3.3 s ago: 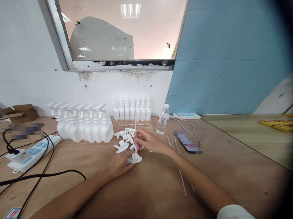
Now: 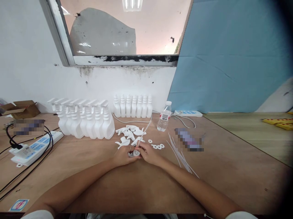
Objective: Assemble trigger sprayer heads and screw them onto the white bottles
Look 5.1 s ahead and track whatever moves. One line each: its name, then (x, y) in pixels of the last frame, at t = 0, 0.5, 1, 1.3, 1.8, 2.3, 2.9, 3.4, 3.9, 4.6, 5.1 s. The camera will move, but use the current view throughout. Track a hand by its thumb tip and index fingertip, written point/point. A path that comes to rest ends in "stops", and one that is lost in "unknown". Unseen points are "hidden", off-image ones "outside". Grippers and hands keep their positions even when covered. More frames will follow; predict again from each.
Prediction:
white trigger sprayer head: (135, 154) (137, 144) (170, 123) (168, 124) (167, 125) (165, 126) (165, 126) (195, 102) (246, 93) (222, 95) (171, 108)
thin white dip tube: (145, 132) (124, 125) hidden hidden hidden hidden hidden (175, 99) (192, 95) (185, 99) hidden
white plastic bottle: (117, 107) (117, 107) (117, 107) (117, 107) (119, 104) (119, 103) (118, 102) (140, 102) (123, 112) (133, 117) (143, 128)
left hand: (139, 157)/(136, 155) (136, 140)/(135, 143) (129, 107)/(129, 107) (120, 109)/(119, 106) (122, 114)/(120, 107) (122, 114)/(119, 106) (120, 109)/(118, 102) (129, 111)/(133, 105) (112, 118)/(120, 117) (116, 120)/(123, 120) (126, 129)/(135, 128)
right hand: (135, 148)/(137, 152) (139, 147)/(137, 140) (170, 125)/(169, 122) (169, 126)/(168, 125) (169, 126)/(168, 127) (167, 127)/(165, 127) (167, 127)/(166, 127) (195, 103)/(202, 100) (251, 97)/(253, 88) (225, 95)/(227, 88) (168, 103)/(169, 103)

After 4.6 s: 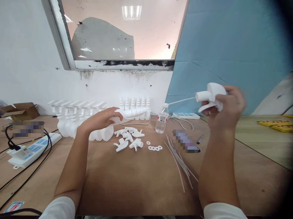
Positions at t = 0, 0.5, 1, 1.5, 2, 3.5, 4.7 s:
white trigger sprayer head: (212, 97) (165, 109) (150, 115) (145, 119) (143, 117) (137, 119) (136, 119)
white plastic bottle: (127, 115) (135, 124) (141, 142) (144, 146) (140, 146) (133, 146) (131, 147)
left hand: (114, 121)/(121, 121) (124, 130)/(132, 129) (132, 143)/(142, 138) (141, 140)/(146, 135) (140, 139)/(142, 138) (133, 116)/(134, 117) (131, 117)/(132, 119)
right hand: (215, 97)/(216, 91) (163, 104)/(164, 105) (154, 105)/(146, 112) (147, 109)/(142, 117) (143, 121)/(143, 120) (132, 126)/(131, 125) (134, 127)/(131, 126)

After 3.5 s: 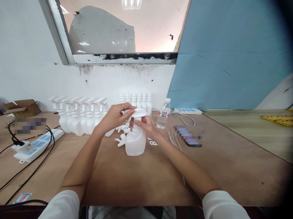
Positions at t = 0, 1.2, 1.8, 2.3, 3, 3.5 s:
left hand: (135, 110)/(136, 112) (133, 112)/(134, 114) (133, 113)/(134, 114) (132, 111)/(134, 109) (115, 106)/(115, 110) (126, 112)/(127, 115)
right hand: (134, 121)/(133, 121) (136, 122)/(133, 121) (138, 121)/(133, 120) (133, 124)/(132, 123) (130, 125)/(132, 126) (132, 127)/(135, 129)

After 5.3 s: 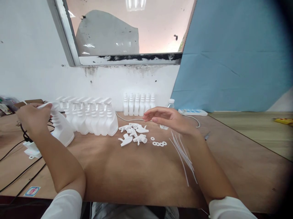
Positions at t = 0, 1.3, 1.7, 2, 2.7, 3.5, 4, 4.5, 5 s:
white trigger sprayer head: (126, 141) (126, 141) (126, 141) (126, 141) (127, 139) (136, 151) stops
right hand: (151, 119)/(145, 115) (150, 127)/(142, 124) (150, 127)/(142, 125) (148, 130)/(144, 130) (152, 139)/(152, 140) (142, 152)/(139, 151) (139, 155)/(137, 151) (139, 154)/(138, 153) (138, 154)/(135, 149)

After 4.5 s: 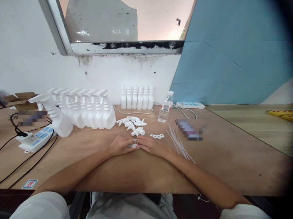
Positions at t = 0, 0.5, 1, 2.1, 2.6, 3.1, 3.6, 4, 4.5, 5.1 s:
thin white dip tube: hidden hidden hidden hidden (167, 130) (169, 117) (161, 116) (155, 124) (150, 131) (156, 119)
bunch of thin white dip tubes: (179, 144) (179, 144) (179, 144) (179, 145) (170, 133) stops
left hand: (136, 149)/(135, 143) (135, 147)/(133, 141) (136, 147)/(136, 140) (137, 147)/(137, 140) (137, 147)/(137, 140) (137, 147)/(138, 140) (137, 147)/(137, 140) (137, 147)/(137, 140) (137, 147)/(137, 140) (137, 147)/(138, 135)
right hand: (137, 147)/(136, 145) (136, 147)/(133, 142) (142, 141)/(137, 137) (172, 139)/(175, 140) (162, 124)/(163, 127) (169, 113)/(168, 113) (160, 119)/(160, 119) (159, 127)/(157, 129) (155, 132)/(156, 135) (148, 129)/(150, 129)

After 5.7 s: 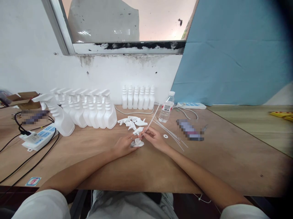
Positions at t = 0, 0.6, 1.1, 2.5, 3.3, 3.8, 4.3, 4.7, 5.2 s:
white trigger sprayer head: (138, 143) (138, 142) (136, 143) (145, 141) (150, 137) (281, 69) (260, 72) (249, 74) (226, 71)
thin white dip tube: (152, 119) (149, 117) (154, 122) (162, 120) (162, 118) (198, 88) (193, 89) (190, 90) (184, 96)
white plastic bottle: (125, 98) (125, 98) (125, 98) (126, 96) (123, 97) (133, 115) (136, 120) (136, 120) (142, 126)
left hand: (138, 147)/(140, 137) (138, 147)/(140, 137) (138, 146)/(138, 138) (127, 107)/(128, 104) (127, 105)/(125, 101) (130, 129)/(130, 125) (130, 134)/(131, 130) (130, 134)/(131, 130) (132, 139)/(134, 136)
right hand: (143, 134)/(143, 134) (139, 136)/(140, 138) (137, 137)/(140, 140) (151, 138)/(145, 133) (151, 136)/(148, 129) (245, 79)/(231, 79) unknown

